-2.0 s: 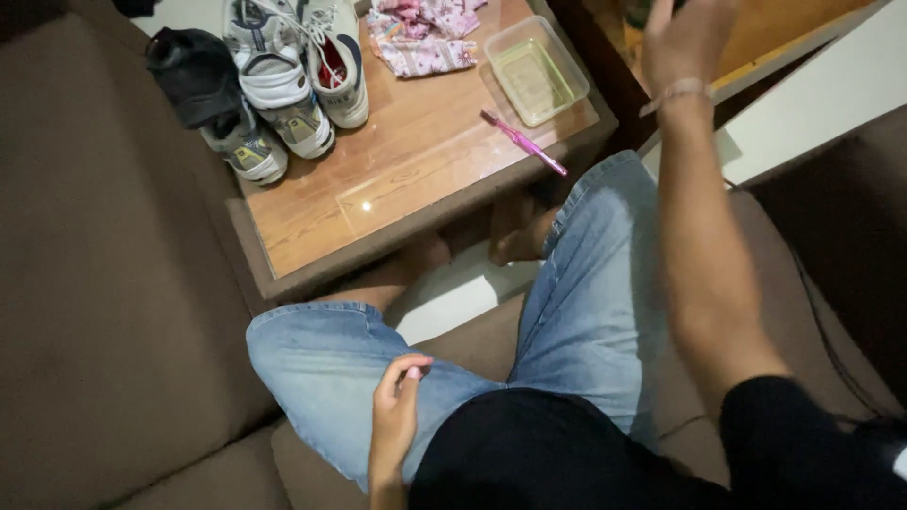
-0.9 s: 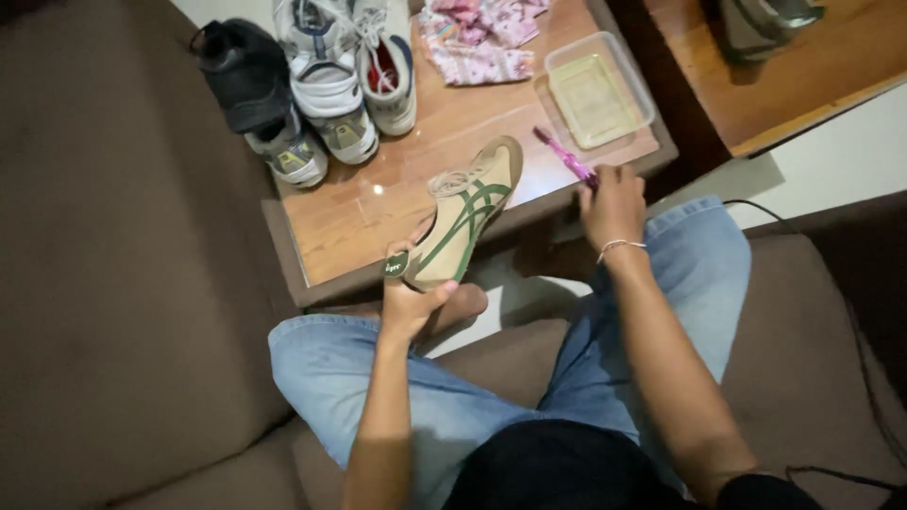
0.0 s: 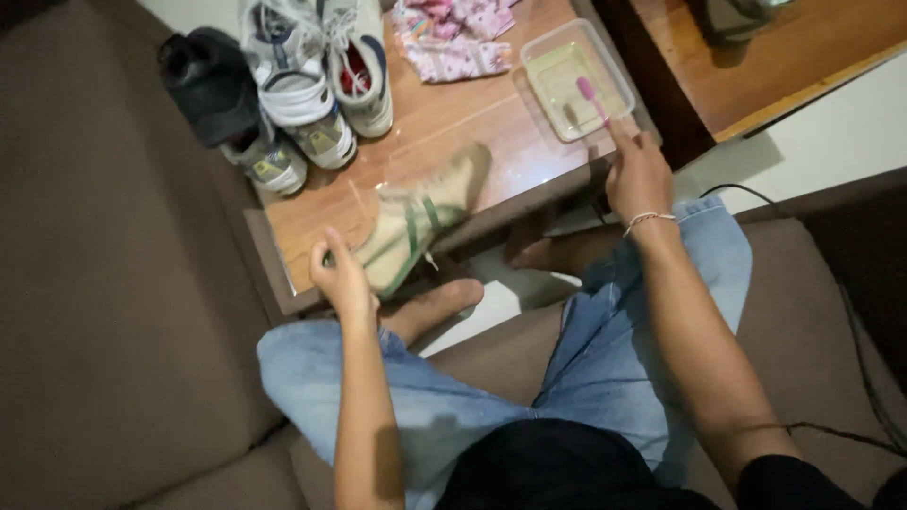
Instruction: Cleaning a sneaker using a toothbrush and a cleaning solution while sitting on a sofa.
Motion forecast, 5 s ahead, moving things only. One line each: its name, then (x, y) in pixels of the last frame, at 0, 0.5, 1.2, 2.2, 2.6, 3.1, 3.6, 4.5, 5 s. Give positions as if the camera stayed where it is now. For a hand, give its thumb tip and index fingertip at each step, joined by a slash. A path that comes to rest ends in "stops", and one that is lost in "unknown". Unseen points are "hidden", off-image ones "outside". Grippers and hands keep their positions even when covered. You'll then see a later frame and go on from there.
beige sneaker with green stripes: (414, 222) (404, 211) (407, 214) (444, 214) (442, 223) (432, 229) (426, 219) (423, 225) (427, 216)
pink toothbrush: (602, 112) (576, 100) (420, 231) (477, 171) (514, 165) (452, 185) stops
left hand: (328, 231)/(344, 247) (316, 219)/(344, 234) (314, 215)/(347, 240) (425, 240)/(409, 210) (411, 220)/(414, 219) (326, 215)/(335, 214) (409, 222)/(404, 211) (298, 215)/(239, 216) (384, 210)/(379, 198)
right hand: (618, 161)/(608, 122) (601, 152)/(588, 114) (503, 245)/(466, 225) (540, 202)/(517, 171) (556, 173)/(551, 169) (463, 249)/(449, 198) (432, 235)/(424, 213) (428, 210)/(434, 209) (430, 231)/(441, 226)

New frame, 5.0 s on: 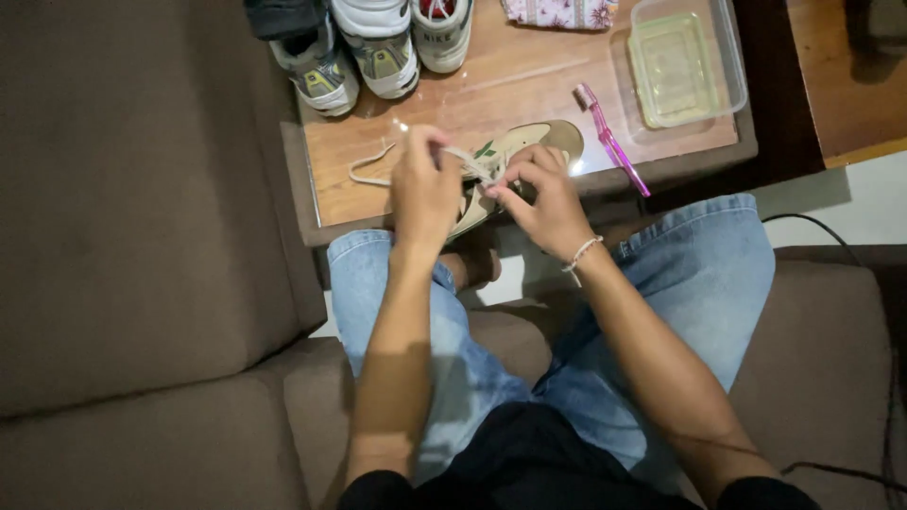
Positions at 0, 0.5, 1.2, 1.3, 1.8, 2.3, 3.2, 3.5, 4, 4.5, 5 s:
beige sneaker with green stripes: (489, 173) (484, 184) (482, 198) (482, 188) (507, 178) (488, 168) (464, 164) (470, 163) (477, 160) (486, 155) (497, 147)
pink toothbrush: (612, 142) (612, 142) (612, 142) (612, 142) (616, 137) (703, 94) (542, 159) (521, 168) (543, 150) (514, 171) (716, 73)
left hand: (443, 155)/(441, 140) (341, 142)/(333, 130) (409, 156)/(408, 140) (398, 159)/(362, 144) (469, 232)/(455, 207) (464, 195)/(438, 212) (399, 168)/(407, 198) (407, 165)/(406, 200) (410, 157)/(413, 197) (435, 161)/(418, 188) (447, 158)/(430, 188)
right hand: (488, 190)/(501, 187) (614, 118)/(597, 139) (424, 131)/(413, 115) (487, 132)/(476, 109) (619, 166)/(629, 147) (702, 141)/(699, 103) (563, 212)/(539, 165) (557, 209)/(533, 163) (564, 201)/(543, 160) (559, 209)/(537, 168) (689, 153)/(690, 106)

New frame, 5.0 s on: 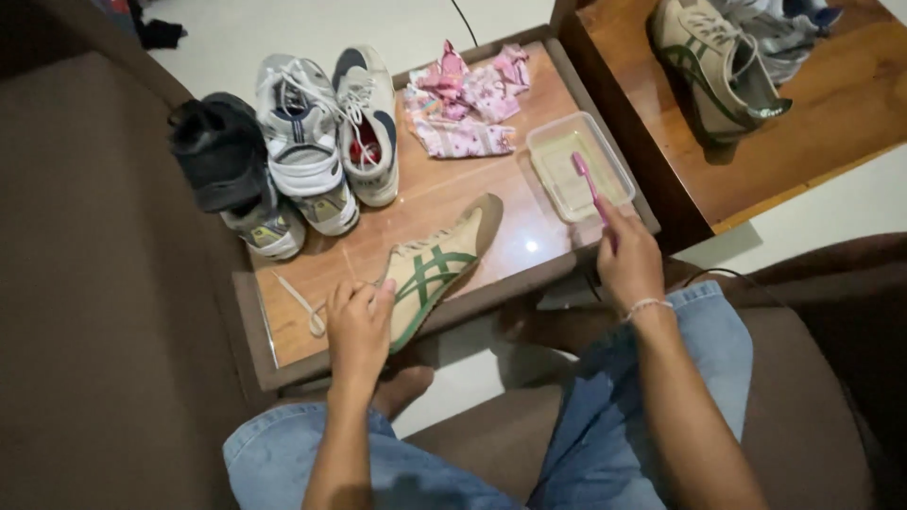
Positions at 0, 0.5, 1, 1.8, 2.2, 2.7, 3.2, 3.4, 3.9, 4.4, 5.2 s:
beige sneaker with green stripes: (435, 266) (434, 276) (427, 278) (425, 274) (427, 271) (431, 278) (457, 282) (459, 283) (448, 273) (435, 254) (437, 258)
pink toothbrush: (592, 188) (588, 189) (459, 281) (477, 269) (503, 243) (591, 206) (516, 260) (537, 245) (593, 200) (557, 208) (472, 254)
left hand: (391, 284)/(380, 313) (381, 290)/(380, 323) (369, 287)/(375, 318) (370, 287)/(373, 318) (369, 287)/(371, 321) (378, 292)/(381, 312) (412, 322)/(407, 285) (417, 315)/(407, 287) (387, 302)/(393, 271) (387, 299)/(390, 287) (394, 302)/(396, 317)
right hand: (603, 241)/(591, 205) (599, 234)/(591, 198) (509, 310)/(483, 285) (528, 300)/(497, 273) (540, 285)/(516, 257) (605, 246)/(595, 210) (557, 289)/(529, 260) (563, 287)/(541, 258) (610, 247)/(597, 208) (578, 251)/(561, 217) (513, 284)/(496, 270)

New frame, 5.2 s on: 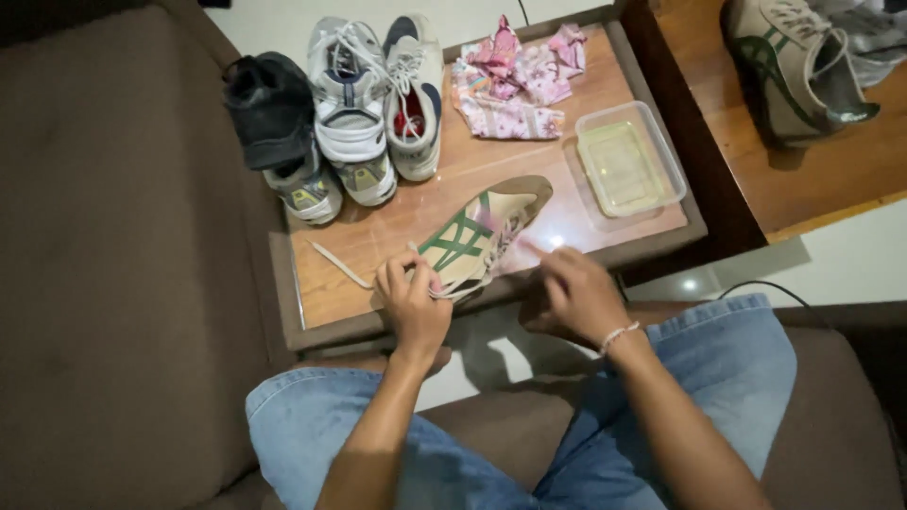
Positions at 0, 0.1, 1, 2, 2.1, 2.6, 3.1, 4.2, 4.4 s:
pink toothbrush: (513, 237) (536, 208) (529, 225) (502, 245) (521, 220) (519, 224) (512, 246) (514, 243) (540, 224)
right hand: (549, 272)/(533, 256) (557, 262)/(540, 235) (550, 267)/(534, 259) (540, 277)/(517, 254) (549, 269)/(524, 243) (548, 270)/(525, 243) (543, 271)/(523, 250) (553, 268)/(534, 242) (559, 262)/(541, 229)

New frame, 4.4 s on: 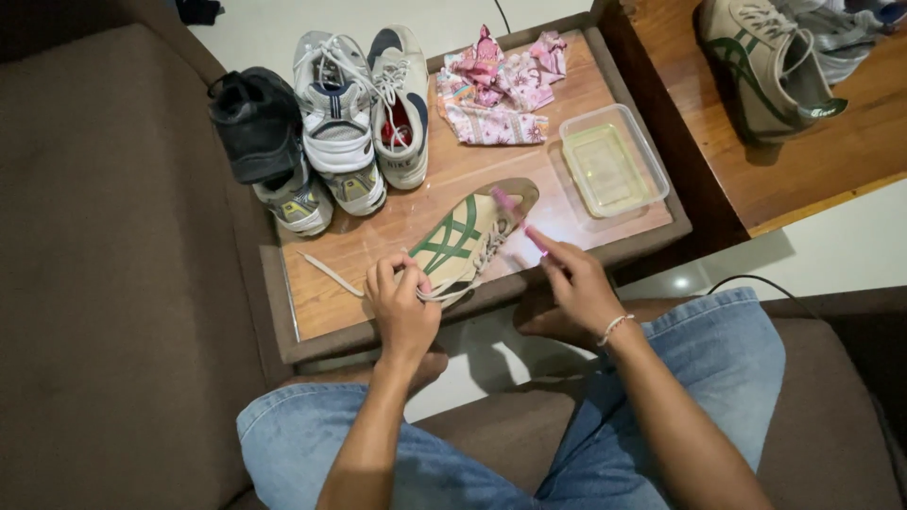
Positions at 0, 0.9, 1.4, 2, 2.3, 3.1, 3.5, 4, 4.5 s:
beige sneaker with green stripes: (463, 241) (468, 249) (466, 250) (466, 240) (464, 240) (458, 256) (457, 254) (457, 252) (459, 259)
pink toothbrush: (527, 228) (538, 219) (521, 234) (501, 243) (494, 260) (469, 276) (485, 245) (483, 255) (489, 268)
left hand: (421, 285)/(418, 299) (412, 282)/(402, 293) (415, 285)/(406, 299) (422, 281)/(416, 303) (426, 296)/(414, 302) (437, 319)/(412, 348) (435, 324)/(403, 333) stops
right hand: (547, 265)/(528, 233) (557, 262)/(539, 228) (546, 275)/(529, 250) (537, 276)/(510, 248) (532, 284)/(505, 259) (513, 297)/(484, 276) (522, 291)/(498, 272) (524, 297)/(495, 270) (533, 288)/(510, 277)

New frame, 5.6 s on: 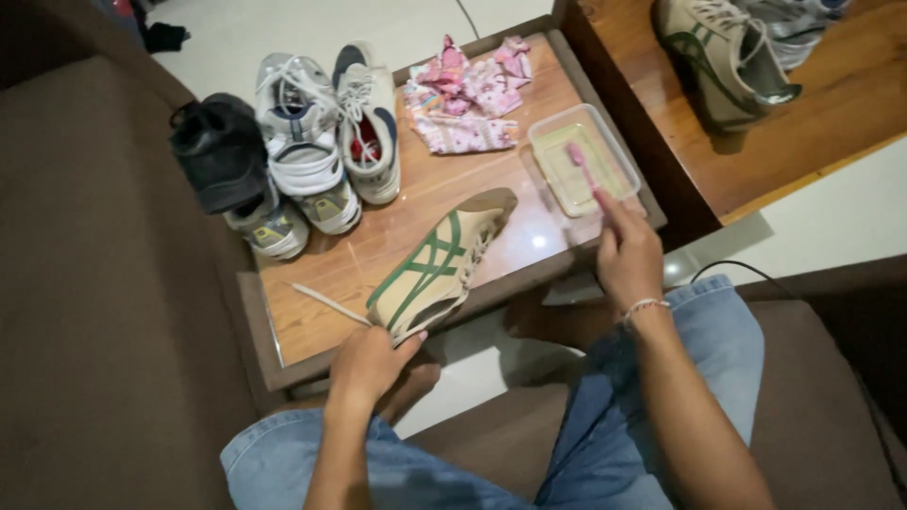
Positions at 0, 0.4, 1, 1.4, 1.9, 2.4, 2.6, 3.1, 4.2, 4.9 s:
pink toothbrush: (590, 178) (602, 191) (482, 249) (458, 292) (464, 284) (501, 236) (495, 234) (476, 259) (489, 242) (483, 247)
right hand: (602, 228)/(590, 192) (613, 223)/(603, 196) (513, 290)/(495, 280) (506, 299)/(479, 285) (513, 301)/(486, 290) (526, 272)/(506, 256) (523, 269)/(501, 251) (517, 276)/(503, 272) (521, 271)/(499, 257) (519, 269)/(496, 242)

